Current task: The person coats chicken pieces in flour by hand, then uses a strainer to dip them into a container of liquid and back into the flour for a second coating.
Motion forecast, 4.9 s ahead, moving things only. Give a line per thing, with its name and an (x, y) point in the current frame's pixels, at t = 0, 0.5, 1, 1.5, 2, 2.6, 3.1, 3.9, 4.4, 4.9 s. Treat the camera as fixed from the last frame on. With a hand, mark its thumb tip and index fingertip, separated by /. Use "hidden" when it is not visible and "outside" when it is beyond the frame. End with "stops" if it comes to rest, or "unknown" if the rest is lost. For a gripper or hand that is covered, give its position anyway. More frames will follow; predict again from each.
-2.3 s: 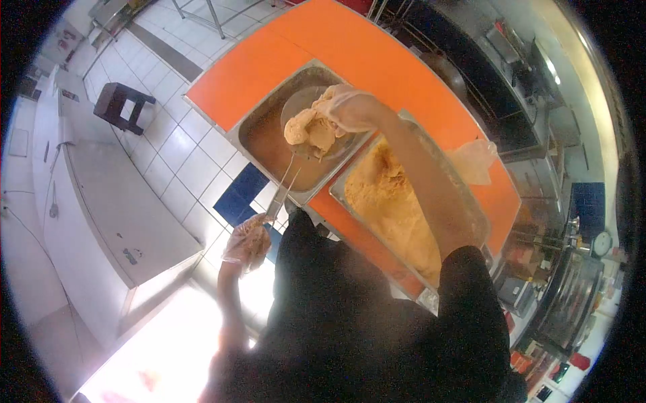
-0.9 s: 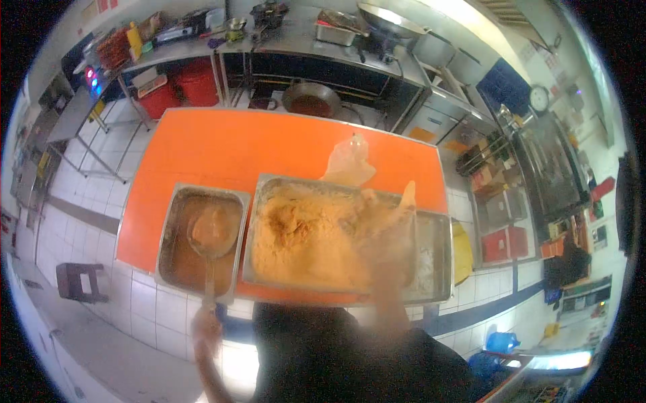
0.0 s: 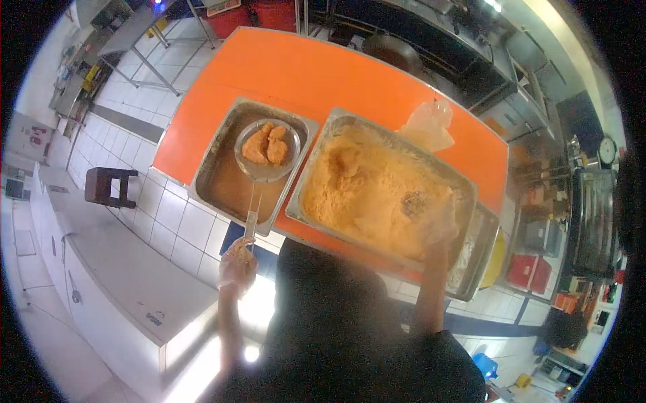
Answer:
long-handled metal mesh strainer: (265, 161) (289, 145) (309, 135) (268, 135) (254, 138) (250, 139) (250, 140) (253, 141) (253, 154) (255, 165)
handful of floured chicken pieces: (265, 146) (284, 127) (348, 173) stops
handful of floured chicken pieces: hidden hidden hidden hidden (419, 226) (427, 236) (427, 238) (429, 238) (445, 190) (263, 154)
left hand: (252, 257)/(252, 241) (261, 255)/(262, 242) (266, 251)/(268, 233) (247, 245)/(243, 232) (235, 243)/(237, 233) (234, 245)/(234, 234) (231, 241)/(234, 229) (238, 245)/(234, 230) (232, 251)/(234, 238) (242, 258)/(243, 250)
right hand: (428, 204)/(429, 196) (420, 223)/(421, 219) (365, 221)/(367, 218) (425, 228)/(426, 224) (424, 238)/(422, 235) (428, 249)/(428, 245) (427, 249)/(430, 249) (432, 250)/(432, 247) (444, 203)/(447, 194) (270, 144)/(269, 139)

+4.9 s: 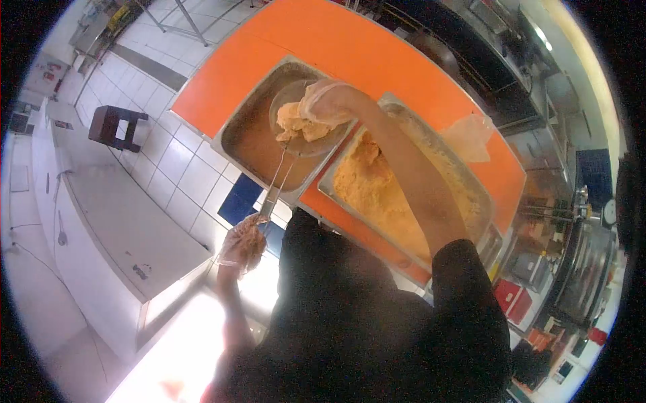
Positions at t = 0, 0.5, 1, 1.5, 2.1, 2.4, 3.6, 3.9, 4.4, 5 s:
long-handled metal mesh strainer: (301, 129) (301, 132) (293, 145) (308, 130) (310, 127) (319, 123) (349, 117) (308, 107) (288, 99) (287, 104)
handful of floured chicken pieces: (302, 120) (301, 121) (302, 118) (304, 115) (304, 112) (307, 106) (368, 188) stops
left hand: (266, 227)/(266, 218) (262, 203)/(265, 197) (266, 203)/(267, 192) (270, 218)/(270, 208) (272, 225)/(274, 213) (271, 220)/(275, 212) (274, 236)/(272, 220) (255, 223)/(256, 210) (252, 213)/(248, 199) (255, 215)/(251, 199)
right hand: (321, 111)/(319, 106) (437, 155)/(439, 140) (440, 223)/(447, 220) (442, 234)/(450, 225) (443, 230)/(452, 221) (448, 229)/(454, 222) (434, 207)/(436, 203) (445, 231)/(449, 225) (438, 252)/(440, 247) (431, 256)/(436, 246)

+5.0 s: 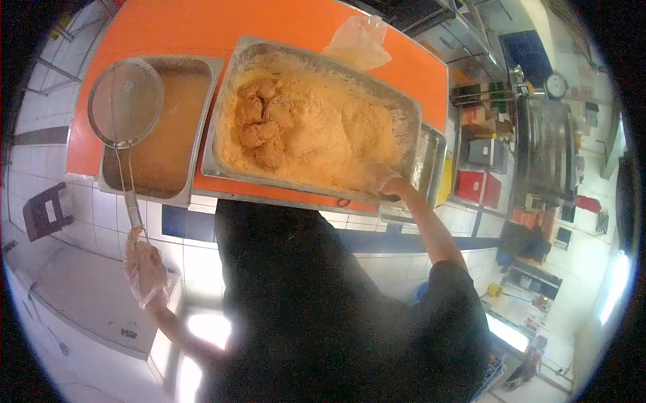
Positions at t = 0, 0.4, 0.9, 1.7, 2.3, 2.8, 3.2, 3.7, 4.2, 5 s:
long-handled metal mesh strainer: (126, 113) (130, 108) (129, 109) (133, 111) (134, 110) (138, 111) (154, 115) (146, 128) (157, 125) (164, 122)
handful of floured chicken pieces: hidden hidden (364, 181) (358, 172) (372, 175) (396, 159) (285, 44) (140, 124) (162, 112) (161, 101)
left hand: (150, 240)/(140, 226) (148, 235)/(143, 223) (147, 234)/(143, 225) (156, 236)/(142, 223) (148, 240)/(143, 227) (148, 238)/(145, 225) (159, 242)/(159, 227) (160, 249)/(160, 235) (148, 214)/(149, 202) (162, 228)/(163, 220)
right hand: (367, 184)/(369, 171) (356, 185)/(365, 174) (378, 167)/(378, 161) (361, 161)/(358, 154) (371, 174)/(367, 162) (398, 153)/(402, 143) (292, 49)/(289, 29) (141, 104)/(137, 97) (354, 105)/(354, 90) (357, 176)/(357, 169)

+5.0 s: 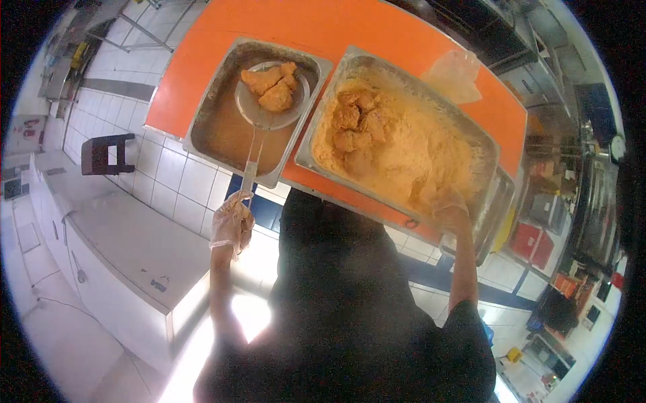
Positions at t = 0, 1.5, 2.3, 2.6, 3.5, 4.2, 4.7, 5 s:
long-handled metal mesh strainer: (271, 105) (284, 97) (338, 114) (312, 81) (250, 76) (243, 83) (250, 78) (250, 81)
handful of floured chicken pieces: (271, 86) (281, 78) (355, 135) stops
handful of floured chicken pieces: hidden hidden hidden (442, 190) (442, 194) (436, 194) (470, 199) (471, 181)
left hand: (244, 200)/(247, 193) (246, 225)/(249, 210) (264, 242)/(263, 220) (244, 229)/(241, 205) (220, 218)/(216, 204) (214, 217)/(213, 202) (197, 195)/(201, 183) (192, 187)/(197, 176)
right hand: (431, 202)/(432, 196) (445, 163)/(453, 159) (461, 188)/(460, 182) (438, 193)/(444, 189) (444, 193)/(448, 192) (427, 198)/(431, 198) (463, 195)/(468, 182) (464, 167)/(472, 156)

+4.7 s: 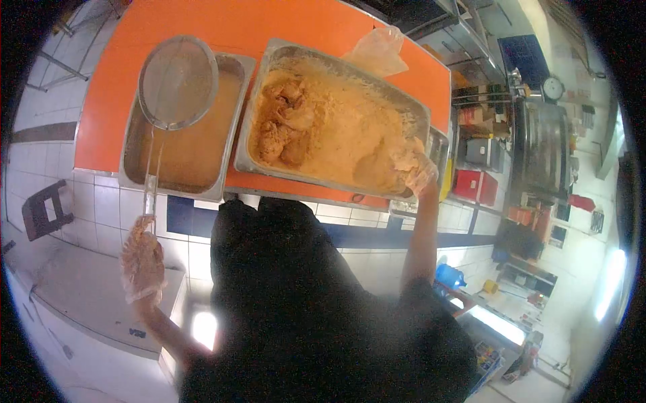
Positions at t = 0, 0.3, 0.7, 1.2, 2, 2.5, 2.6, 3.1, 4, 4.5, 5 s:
long-handled metal mesh strainer: (177, 93) (181, 96) (191, 109) (183, 119) (189, 119) (193, 106) (196, 103) (221, 103) (189, 114) (199, 149) (199, 149)
handful of floured chicken pieces: (408, 161) (408, 146) (257, 72) (196, 101) (200, 102) (210, 79) (213, 75) (234, 76) (288, 136) stops
left hand: (152, 233)/(151, 219) (143, 227)/(144, 212) (149, 239)/(150, 225) (152, 232)/(154, 219) (154, 210)/(157, 200) (155, 225)/(158, 211) (161, 225)/(162, 211) (201, 251)/(198, 233) (203, 237)/(200, 223) (184, 185)/(167, 174) (385, 117)/(384, 111)
right hand: (404, 161)/(405, 148) (403, 138)/(410, 126) (233, 97)/(233, 81) (172, 107)/(182, 92) (296, 134)/(300, 121) (340, 156)/(343, 144) (344, 158)/(352, 143) (407, 162)/(409, 152) (390, 152)/(391, 145) (382, 141)/(385, 135) (392, 130)/(391, 126)

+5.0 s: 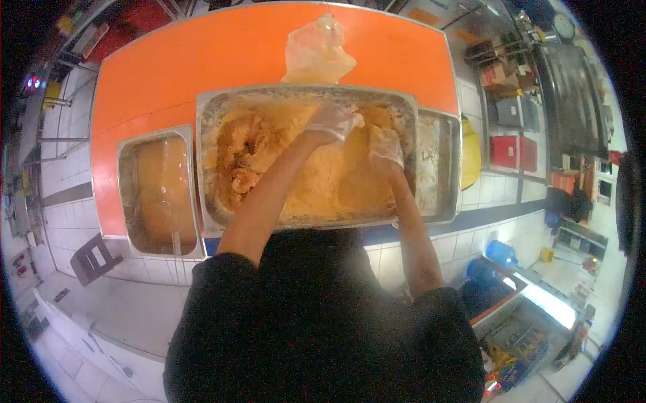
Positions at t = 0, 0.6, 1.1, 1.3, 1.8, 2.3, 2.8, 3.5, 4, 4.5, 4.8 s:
left hand: (351, 127)/(352, 118) (331, 159)/(330, 156) (314, 159)/(322, 150) (260, 174)/(263, 157) (320, 147)/(319, 141) (314, 188)/(316, 184) (285, 165)/(289, 161) (321, 144)/(322, 133) (315, 180)/(309, 173) (309, 189)/(315, 185) (269, 201)/(269, 182)
right hand: (371, 136)/(370, 130) (367, 183)/(363, 177) (352, 185)/(348, 176) (317, 174)/(312, 168) (347, 144)/(344, 137) (348, 214)/(346, 204) (347, 160)/(339, 161) (320, 144)/(316, 131) (358, 161)/(359, 156) (330, 200)/(328, 196) (310, 200)/(309, 187)

